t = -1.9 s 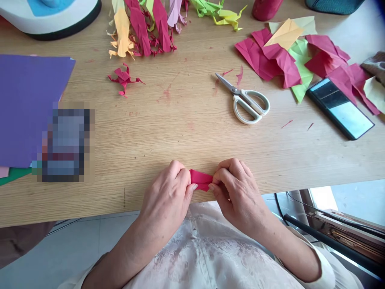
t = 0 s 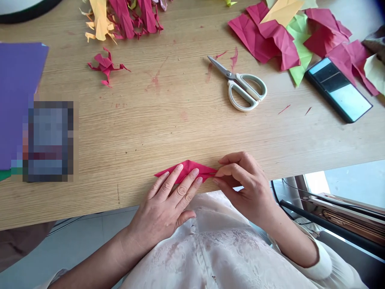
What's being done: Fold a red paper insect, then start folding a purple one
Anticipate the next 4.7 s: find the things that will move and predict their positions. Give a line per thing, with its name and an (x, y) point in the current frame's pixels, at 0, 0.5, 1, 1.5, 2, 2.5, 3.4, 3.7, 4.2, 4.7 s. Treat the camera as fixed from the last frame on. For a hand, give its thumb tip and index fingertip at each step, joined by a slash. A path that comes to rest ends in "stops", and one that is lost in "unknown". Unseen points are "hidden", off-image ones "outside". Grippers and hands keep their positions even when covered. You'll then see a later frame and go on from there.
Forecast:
left hand: (199, 211)/(203, 181) (208, 217)/(206, 179) (211, 214)/(209, 178) (208, 213)/(208, 178) (208, 212)/(208, 178) (207, 210)/(208, 178) (206, 206)/(208, 178) (204, 207)/(202, 178) (192, 210)/(194, 186) (188, 203)/(191, 183)
right hand: (221, 176)/(218, 180) (219, 172)/(216, 177) (232, 186)/(221, 181) (221, 188)/(214, 180) (218, 190)/(214, 178) (224, 188)/(217, 176) (212, 195)/(201, 178) (212, 194)/(202, 176) (211, 191)/(199, 176) (211, 191)/(202, 178)

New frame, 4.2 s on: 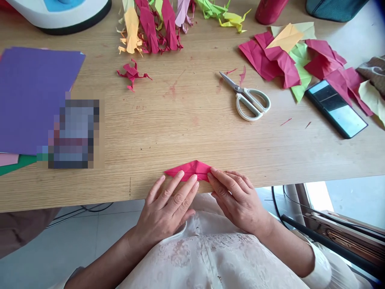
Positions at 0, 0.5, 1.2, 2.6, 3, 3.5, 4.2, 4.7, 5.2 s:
left hand: (197, 208)/(201, 184) (193, 201)/(197, 182) (197, 198)/(200, 180) (197, 201)/(199, 179) (197, 200)/(198, 179) (194, 199)/(201, 181) (198, 201)/(201, 179) (198, 200)/(202, 178) (200, 203)/(202, 180)
right hand: (215, 191)/(207, 175) (216, 191)/(209, 178) (214, 195)/(207, 179) (213, 194)/(208, 175) (216, 200)/(212, 177) (218, 193)/(214, 171) (214, 197)/(210, 175) (215, 198)/(215, 173) (201, 201)/(190, 181)

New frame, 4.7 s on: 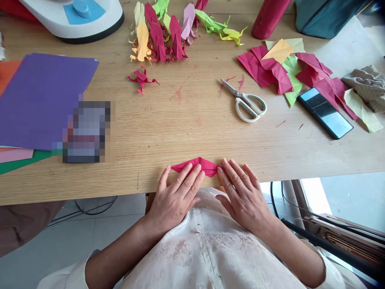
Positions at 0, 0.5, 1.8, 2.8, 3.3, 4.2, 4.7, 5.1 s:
red folded origami paper: (200, 167) (198, 168) (198, 167) (199, 167) (198, 167) (196, 163) (196, 131) (198, 114)
left hand: (200, 195)/(204, 174) (203, 198)/(204, 175) (176, 189)/(190, 179) (186, 196)/(193, 178) (195, 197)/(196, 175) (191, 168)/(190, 157) (194, 134)/(189, 131) (201, 121)/(197, 126)
right hand: (217, 193)/(217, 169) (204, 195)/(194, 175) (206, 189)/(194, 171) (205, 188)/(195, 170) (205, 189)/(195, 170) (213, 181)/(200, 164) (205, 132)/(208, 139) (200, 125)/(206, 132)

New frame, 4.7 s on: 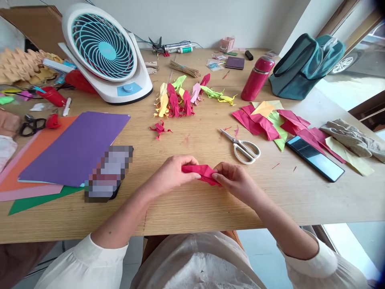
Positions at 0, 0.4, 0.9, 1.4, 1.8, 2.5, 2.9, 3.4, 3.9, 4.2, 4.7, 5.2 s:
red folded origami paper: (202, 173) (204, 161) (204, 176) (203, 191) (202, 191) (202, 191) (201, 190) (200, 190) (197, 190) stops
left hand: (201, 176)/(197, 173) (206, 167)/(204, 169) (206, 176)/(210, 177) (199, 183)/(202, 189) (193, 197)/(200, 197) (194, 195)/(199, 195) (195, 197)/(199, 194) (197, 195)/(197, 199) (188, 195)/(194, 195) (184, 197)/(190, 194) stops
right hand: (210, 175)/(213, 181) (206, 171)/(211, 175) (220, 183)/(212, 178) (213, 197)/(203, 195) (212, 196)/(202, 194) (209, 197)/(203, 195) (211, 197)/(203, 197) (205, 200)/(199, 197) (205, 197)/(201, 200) stops

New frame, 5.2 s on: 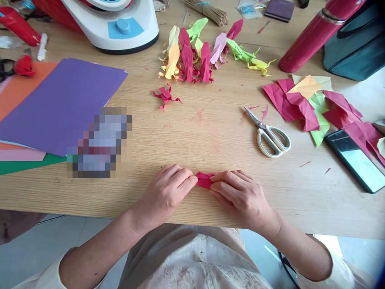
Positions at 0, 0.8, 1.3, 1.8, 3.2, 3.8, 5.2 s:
left hand: (193, 183)/(196, 185) (205, 184)/(207, 186) (207, 182)/(208, 187) (197, 181)/(199, 187) (183, 180)/(186, 186) (177, 183)/(182, 185) (192, 205)/(198, 183)
right hand: (215, 188)/(212, 191) (216, 184)/(212, 189) (216, 183)/(214, 189) (217, 183)/(214, 187) (217, 182)/(218, 186) stops

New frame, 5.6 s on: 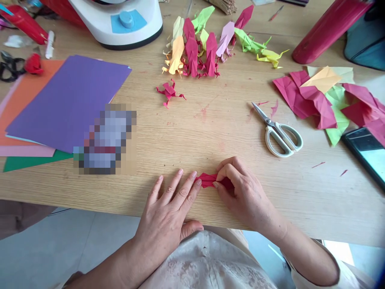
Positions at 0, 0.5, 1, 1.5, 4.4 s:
left hand: (208, 225)/(201, 182) (206, 226)/(199, 180) (201, 223)/(192, 180) (205, 220)/(196, 180) unknown
right hand: (221, 181)/(220, 185) (220, 186)/(206, 180) (220, 187)/(206, 180) (219, 187)/(205, 179) (219, 194)/(201, 179)

